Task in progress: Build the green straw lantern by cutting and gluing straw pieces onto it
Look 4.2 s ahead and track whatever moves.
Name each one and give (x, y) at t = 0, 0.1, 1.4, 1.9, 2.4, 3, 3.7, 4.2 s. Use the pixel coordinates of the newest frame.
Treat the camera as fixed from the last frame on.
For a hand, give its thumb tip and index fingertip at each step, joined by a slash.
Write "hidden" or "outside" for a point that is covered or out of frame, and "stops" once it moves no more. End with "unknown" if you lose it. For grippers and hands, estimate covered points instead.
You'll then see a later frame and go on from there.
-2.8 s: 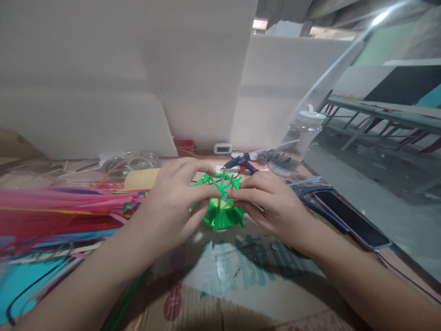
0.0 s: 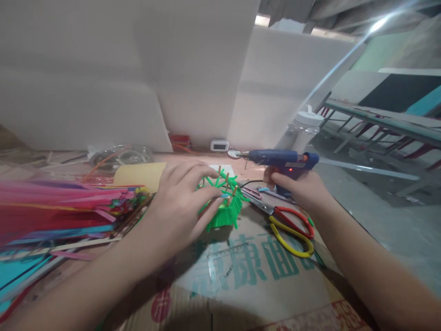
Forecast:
blue hot glue gun: (283, 161) (285, 166) hidden hidden hidden (280, 191) (252, 160) (239, 163)
left hand: (219, 198)/(219, 198) (219, 198)/(219, 197) (217, 196)/(218, 193) (217, 195)/(217, 194) (216, 196)/(218, 195) (217, 196)/(218, 196) (202, 188)/(211, 182) (205, 193)/(211, 195)

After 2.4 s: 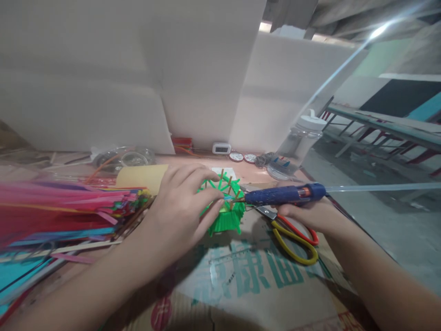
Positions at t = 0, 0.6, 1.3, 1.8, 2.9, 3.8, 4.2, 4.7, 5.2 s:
blue hot glue gun: hidden (285, 196) (255, 163) (242, 167) stops
left hand: (221, 200)/(221, 200) (221, 200)/(222, 200) (206, 192)/(215, 186) (210, 197)/(215, 199) (209, 197)/(213, 197) (222, 205)/(224, 201) (224, 203)/(225, 201) (225, 206)/(227, 202) (214, 207)/(217, 195)

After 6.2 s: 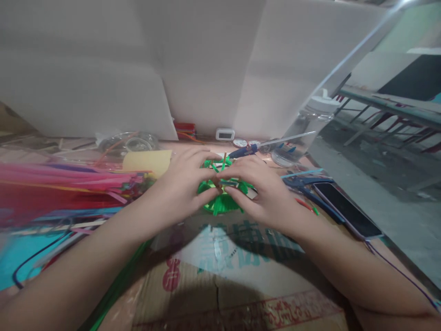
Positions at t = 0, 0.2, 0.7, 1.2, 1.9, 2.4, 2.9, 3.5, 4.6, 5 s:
short light blue straw piece: hidden hidden (223, 182) (223, 182) (233, 183) (234, 184) (234, 184) (229, 182) (229, 182) (223, 183)
left hand: (221, 187)/(228, 180) (222, 188)/(224, 185) (222, 188)/(223, 185) (224, 189)/(223, 185) (225, 188)/(236, 181) (226, 186)/(232, 181) (226, 187)/(235, 183) (219, 182)/(225, 175) (219, 186)/(219, 174) (220, 188)/(221, 183)
right hand: (228, 187)/(217, 178) (229, 186)/(223, 179) (229, 186)/(225, 185) (228, 185)/(225, 184) (238, 190)/(236, 188) (234, 189)/(232, 191) (234, 188)/(232, 191) (242, 187)/(239, 185) (238, 185)/(230, 178) (228, 186)/(221, 181)

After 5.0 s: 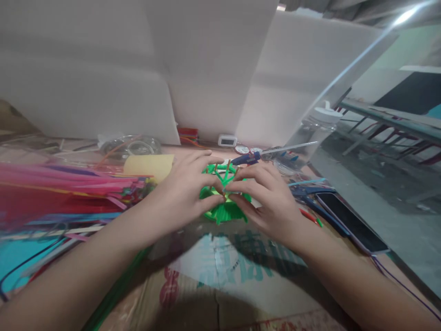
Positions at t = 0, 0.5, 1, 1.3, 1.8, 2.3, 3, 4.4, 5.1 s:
short light blue straw piece: (227, 191) (226, 191) (226, 192) (227, 191) (234, 191) (234, 191) (239, 191) (230, 184) (230, 184)
left hand: (224, 196)/(224, 191) (225, 196)/(225, 193) (224, 196)/(225, 193) (225, 197)/(226, 193) (229, 196)/(233, 186) (227, 192)/(237, 184) (230, 192)/(234, 190) (179, 202)/(174, 204) (178, 224)/(173, 223)
right hand: (232, 195)/(225, 189) (232, 195)/(229, 193) (234, 194)/(230, 192) (237, 198)/(228, 194) (239, 197)/(235, 187) (239, 200)/(236, 188) (240, 197)/(238, 197) (268, 197)/(268, 201) (305, 190)/(303, 202)

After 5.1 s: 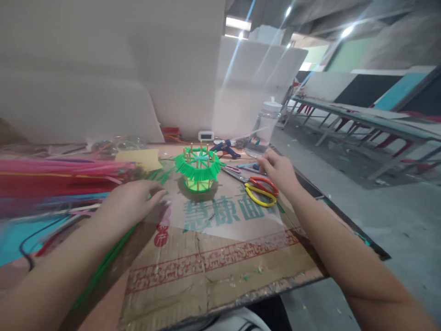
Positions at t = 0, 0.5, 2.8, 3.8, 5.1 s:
light blue straw piece: hidden hidden (191, 155) (194, 159) (199, 159)
left hand: (165, 190)/(162, 195) (168, 195)/(166, 200) (169, 158)/(167, 165) (189, 154)/(193, 158) (195, 157)/(194, 161)
right hand: (259, 158)/(260, 169) (248, 163)/(246, 163) (203, 155)/(200, 158) (201, 157)/(197, 160) (214, 157)/(209, 158)

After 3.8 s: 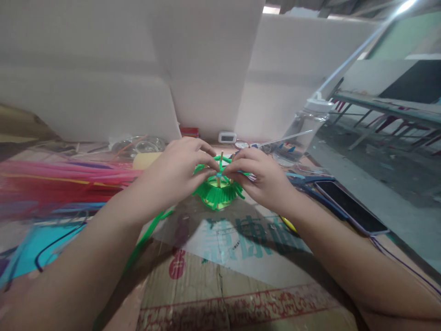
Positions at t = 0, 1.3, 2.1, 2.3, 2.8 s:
left hand: (215, 168)/(219, 172) (222, 173)/(220, 175) stops
right hand: (229, 173)/(224, 176) (244, 172)/(238, 173) (239, 176)/(235, 177) stops

